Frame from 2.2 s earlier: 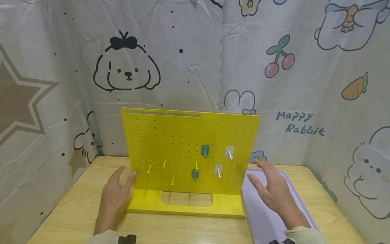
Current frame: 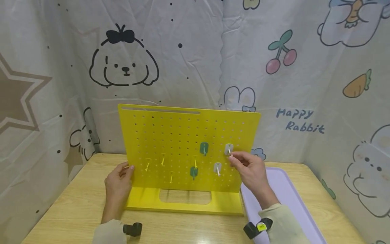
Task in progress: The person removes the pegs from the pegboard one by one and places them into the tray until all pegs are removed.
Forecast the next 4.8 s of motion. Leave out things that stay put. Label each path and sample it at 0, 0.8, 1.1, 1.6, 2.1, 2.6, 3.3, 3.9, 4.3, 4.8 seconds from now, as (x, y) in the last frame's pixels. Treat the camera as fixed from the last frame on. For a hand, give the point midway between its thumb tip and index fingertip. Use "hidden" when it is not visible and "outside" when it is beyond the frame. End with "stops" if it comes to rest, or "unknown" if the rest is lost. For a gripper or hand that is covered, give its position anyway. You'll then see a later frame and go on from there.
white peg hook: (229, 149) (240, 148) (251, 150) (262, 155) (258, 164) (254, 172) (251, 172) (248, 175) stops
right hand: (228, 155) (239, 155) (251, 157) (260, 161) (256, 168) (252, 174) (249, 177) (249, 174) (250, 168) (245, 168)

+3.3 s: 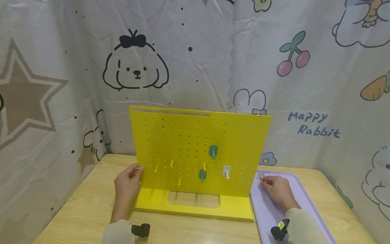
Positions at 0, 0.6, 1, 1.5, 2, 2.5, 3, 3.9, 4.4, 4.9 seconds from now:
white peg hook: (227, 171) (227, 171) (227, 171) (227, 171) (227, 171) (227, 171) (227, 172) (234, 171) (249, 174) (264, 177)
right hand: (259, 181) (258, 179) (260, 172) (255, 172) (242, 175) (228, 176) (226, 178) (234, 178) (248, 180) (262, 182)

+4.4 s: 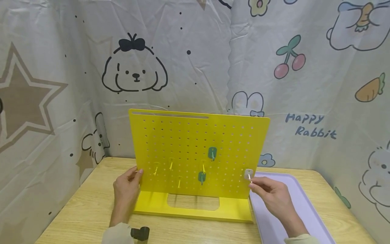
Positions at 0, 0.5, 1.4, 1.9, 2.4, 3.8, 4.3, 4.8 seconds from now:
white peg hook: (249, 175) (263, 178) (268, 178) (264, 182) (262, 182) hidden hidden (263, 184)
right hand: (248, 182) (261, 183) (266, 184) (264, 187) (260, 187) (250, 175) (238, 171) (224, 165)

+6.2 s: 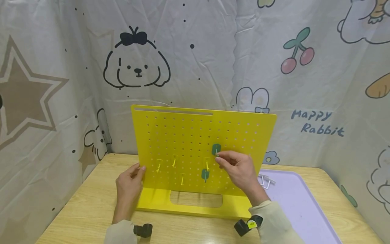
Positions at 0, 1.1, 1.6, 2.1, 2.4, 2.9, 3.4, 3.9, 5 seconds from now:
green peg hook: (216, 150) (245, 159) (260, 164) (270, 169) (274, 173) (276, 179) (273, 185) (273, 185) hidden
right hand: (215, 157) (245, 168) (261, 174) (269, 175) (271, 177) (274, 183) (275, 185) (270, 183) (241, 175)

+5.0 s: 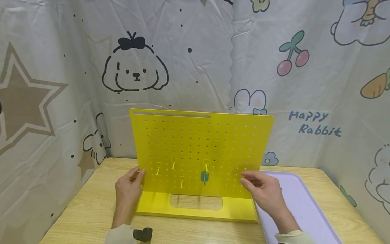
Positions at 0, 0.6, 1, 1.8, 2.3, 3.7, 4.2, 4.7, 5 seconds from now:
yellow peg hook: (206, 167) (206, 167) (206, 167) (206, 166) (206, 164) (266, 176) (280, 180) (282, 181) (281, 185)
right hand: (239, 176) (218, 174) (210, 173) (204, 172) (204, 172) (263, 184) (276, 186) (278, 187) (277, 190)

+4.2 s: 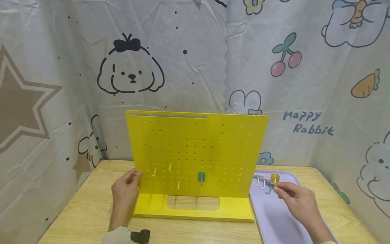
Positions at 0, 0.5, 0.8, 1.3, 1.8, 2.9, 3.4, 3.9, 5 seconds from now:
yellow peg hook: (275, 179) (277, 180) (276, 184) (274, 185) (272, 194) (277, 190) stops
right hand: (271, 185) (273, 185) (273, 188) (272, 189) (267, 185) (229, 181) (212, 183) (201, 183) (204, 183)

